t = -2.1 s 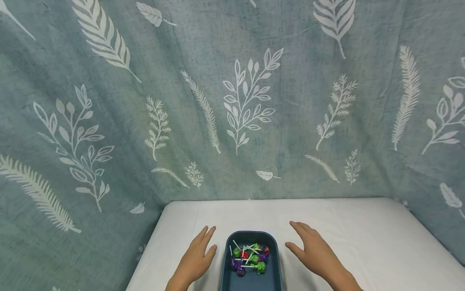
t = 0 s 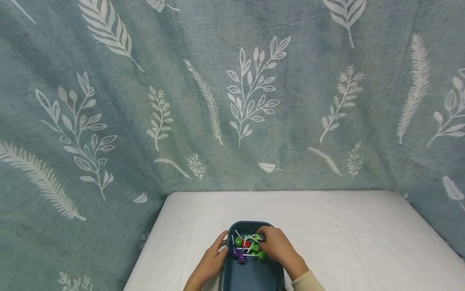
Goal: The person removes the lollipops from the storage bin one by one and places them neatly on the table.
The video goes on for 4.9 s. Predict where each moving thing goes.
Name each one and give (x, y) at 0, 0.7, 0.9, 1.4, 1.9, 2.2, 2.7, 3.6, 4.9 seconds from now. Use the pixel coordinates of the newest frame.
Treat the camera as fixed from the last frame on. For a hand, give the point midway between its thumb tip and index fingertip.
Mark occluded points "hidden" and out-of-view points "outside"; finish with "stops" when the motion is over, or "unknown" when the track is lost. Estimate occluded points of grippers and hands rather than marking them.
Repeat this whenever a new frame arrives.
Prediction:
green lollipop: (261, 256) (259, 256) (259, 257) (260, 257) (258, 256) (257, 250) (260, 241) (285, 232) (305, 235)
right hand: (263, 236) (266, 247) (267, 248) (267, 247) (268, 248) (267, 247) (263, 239) (287, 228) (310, 231)

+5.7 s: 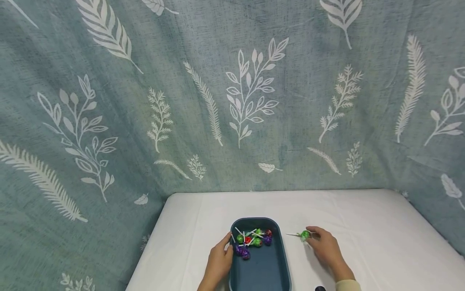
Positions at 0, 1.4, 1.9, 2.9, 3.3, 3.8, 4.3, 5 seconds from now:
right hand: (309, 230) (299, 216) (288, 214) (267, 219) (263, 222) (257, 225) (260, 229) (261, 236)

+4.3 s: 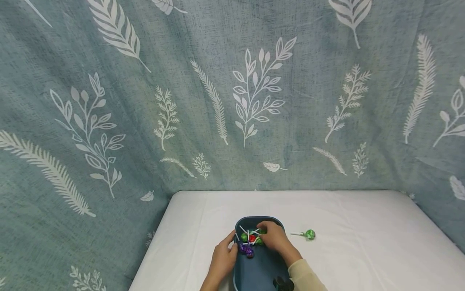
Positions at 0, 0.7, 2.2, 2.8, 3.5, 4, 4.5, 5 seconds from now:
purple lollipop: hidden hidden hidden (260, 230) (269, 227) (279, 226) (293, 228) (303, 232)
right hand: (264, 229) (265, 235) (260, 232) (262, 229) (270, 225) (279, 223) (293, 224) (304, 228)

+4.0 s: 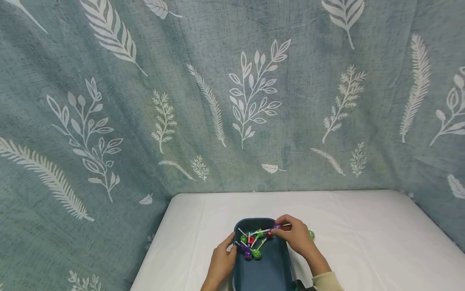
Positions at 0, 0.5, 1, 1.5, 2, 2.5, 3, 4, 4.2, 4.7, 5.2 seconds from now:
purple lollipop: (277, 227) (291, 229) (302, 233) (310, 240) (312, 243) (313, 243) (311, 245) stops
right hand: (278, 224) (291, 225) (303, 229) (311, 236) (314, 240) (314, 240) (316, 237) (304, 224) (298, 222) (284, 220) (272, 221)

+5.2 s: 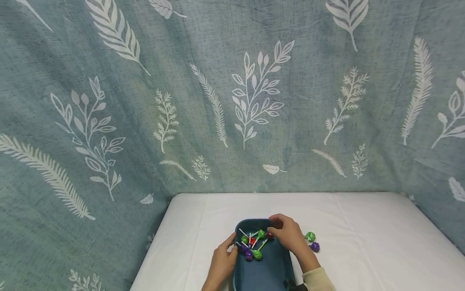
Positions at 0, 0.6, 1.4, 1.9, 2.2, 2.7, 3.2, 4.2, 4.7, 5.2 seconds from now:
red lollipop with yellow stick: (270, 236) hidden hidden (262, 241) (261, 239) (261, 238) (265, 232) (283, 230) (299, 230) (316, 237)
right hand: (273, 221) (267, 224) (269, 231) (269, 237) (267, 240) (265, 237) (268, 230) (285, 227) (301, 226) (316, 233)

